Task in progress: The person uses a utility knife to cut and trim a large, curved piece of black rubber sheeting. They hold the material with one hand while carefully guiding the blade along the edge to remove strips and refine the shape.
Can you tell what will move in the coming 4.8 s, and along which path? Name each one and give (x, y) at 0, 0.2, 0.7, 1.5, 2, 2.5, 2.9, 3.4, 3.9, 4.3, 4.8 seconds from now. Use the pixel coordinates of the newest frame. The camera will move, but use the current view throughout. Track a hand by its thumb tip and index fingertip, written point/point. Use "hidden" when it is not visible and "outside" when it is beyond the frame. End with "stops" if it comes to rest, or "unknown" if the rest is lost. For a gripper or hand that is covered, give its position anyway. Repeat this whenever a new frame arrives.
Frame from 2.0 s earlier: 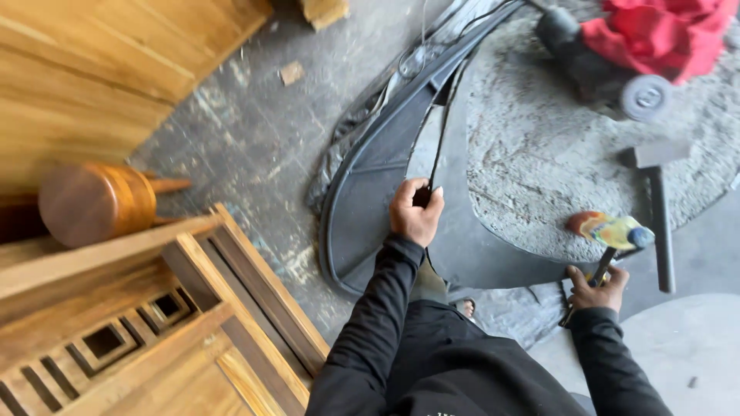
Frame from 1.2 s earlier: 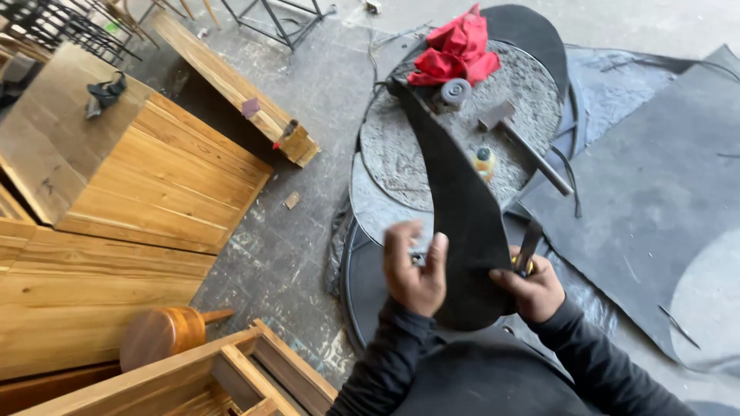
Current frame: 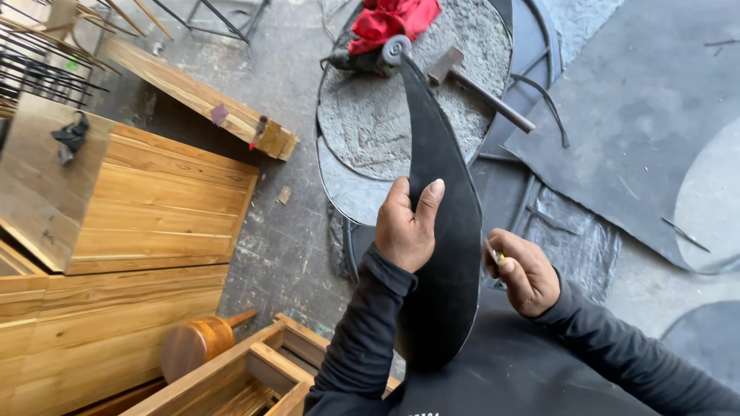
crescent-shaped black rubber piece: (451, 231) (460, 240) (472, 246) (468, 266) (459, 288) (452, 290) (472, 301) (506, 313) (556, 331) (557, 344) (458, 356)
yellow and black utility knife: (494, 259) (497, 257) (503, 262) (491, 294) (511, 255) (500, 264) (514, 216) (559, 235) (574, 195) (567, 208) (538, 276)
left hand: (438, 186)/(424, 206) (448, 192)/(434, 213) (460, 197)/(447, 220) (466, 224)/(446, 237) (460, 238)/(444, 245) (446, 164)/(445, 158) (469, 178)/(472, 181) (538, 204)/(536, 205) (577, 217)/(572, 217) (572, 230)/(570, 230) (430, 231)/(431, 232)
right hand: (505, 258)/(484, 268) (504, 262)/(487, 264) (508, 270)/(482, 257) (488, 305)/(475, 290) (474, 270)/(473, 253) (471, 274)/(464, 262) (520, 195)/(510, 200) (546, 189)/(540, 200) (584, 201)/(573, 210) (579, 216)/(567, 224) (538, 238)/(522, 252)

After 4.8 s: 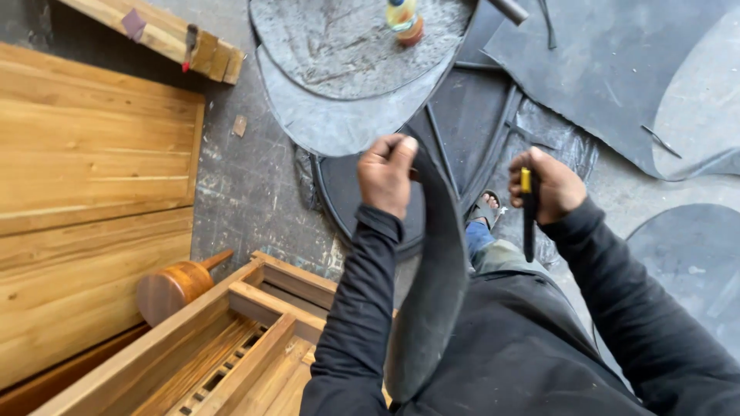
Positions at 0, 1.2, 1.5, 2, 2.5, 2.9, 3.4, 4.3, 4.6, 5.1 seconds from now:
crescent-shaped black rubber piece: (439, 277) (418, 163) (429, 186) (438, 203) (449, 176) (439, 237) (436, 251) (447, 248) stops
yellow and black utility knife: (528, 191) (459, 156) (453, 179) (438, 195) (478, 155) (460, 217) (451, 213) (444, 218) (440, 214) (445, 211)
left hand: (409, 143)/(411, 145) (397, 143)/(394, 143) (406, 156)/(404, 151) (415, 165)/(414, 165) (403, 169)/(402, 169) (412, 206)/(412, 206) (418, 219)/(415, 219) (425, 215)/(428, 216) stops
right hand: (533, 148)/(514, 165) (458, 163)/(462, 152) (451, 187)/(453, 172) (442, 202)/(434, 191) (461, 162)/(475, 146) (454, 226)/(451, 220) (457, 217)/(441, 212) (445, 224)/(436, 212) (441, 220)/(441, 210) (446, 218)/(446, 210)

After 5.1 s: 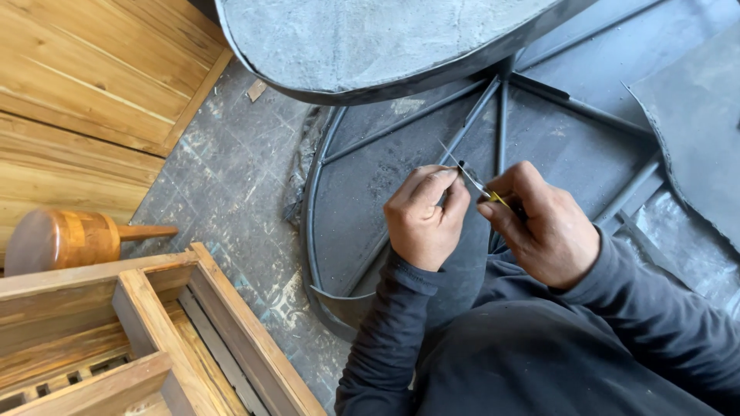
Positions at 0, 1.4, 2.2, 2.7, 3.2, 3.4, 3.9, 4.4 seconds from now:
crescent-shaped black rubber piece: (465, 266) (467, 262) (457, 262) (460, 258) (457, 253) (455, 253) (466, 247) (487, 219)
yellow and black utility knife: (490, 195) (495, 186) (491, 202) (491, 196) (490, 196) (478, 185) (495, 175) (533, 137)
left hand: (454, 173)/(460, 174) (460, 171)/(455, 160) (445, 178)/(442, 170) (451, 176)/(445, 166) (447, 173)/(442, 163) (448, 174)/(441, 163) (461, 139)/(442, 115) (470, 78)/(463, 69)
right hand: (486, 211)/(493, 194) (504, 201)/(488, 185) (507, 225)/(493, 204) (507, 215)/(491, 196) (511, 214)/(492, 196) (492, 205)/(483, 185) (506, 196)/(498, 173) (548, 175)/(548, 133)

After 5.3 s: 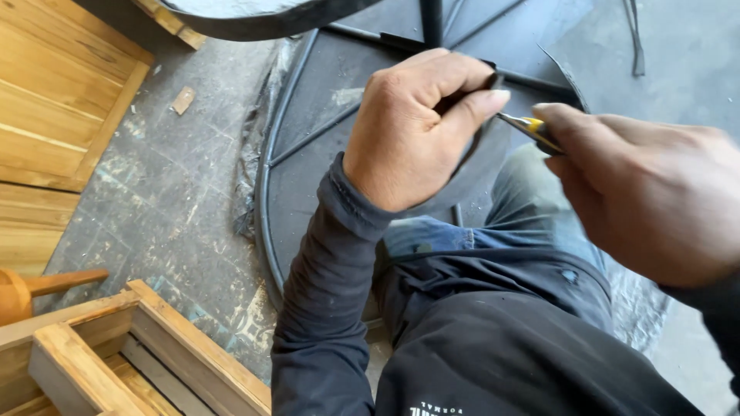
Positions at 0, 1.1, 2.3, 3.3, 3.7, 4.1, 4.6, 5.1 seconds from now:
crescent-shaped black rubber piece: (476, 173) (521, 193) (519, 186) (512, 192) (515, 193) (513, 193) (508, 191) (519, 197)
yellow and black utility knife: (534, 128) (562, 136) (559, 149) (558, 142) (562, 150) (561, 151) (553, 145) (561, 169)
left hand: (496, 95)/(488, 90) (560, 80)/(564, 71) (550, 79)/(554, 75) (564, 102)/(557, 97) (557, 86)/(543, 85) (562, 97)/(556, 90) (550, 93)/(546, 87) (547, 79)/(536, 73)
right hand: (569, 154)/(547, 107) (578, 173)/(589, 117) (571, 183)/(580, 135) (568, 175)/(580, 128) (572, 186)/(582, 137) (572, 187)/(584, 138) (562, 181)/(573, 132) (570, 209)/(576, 157)

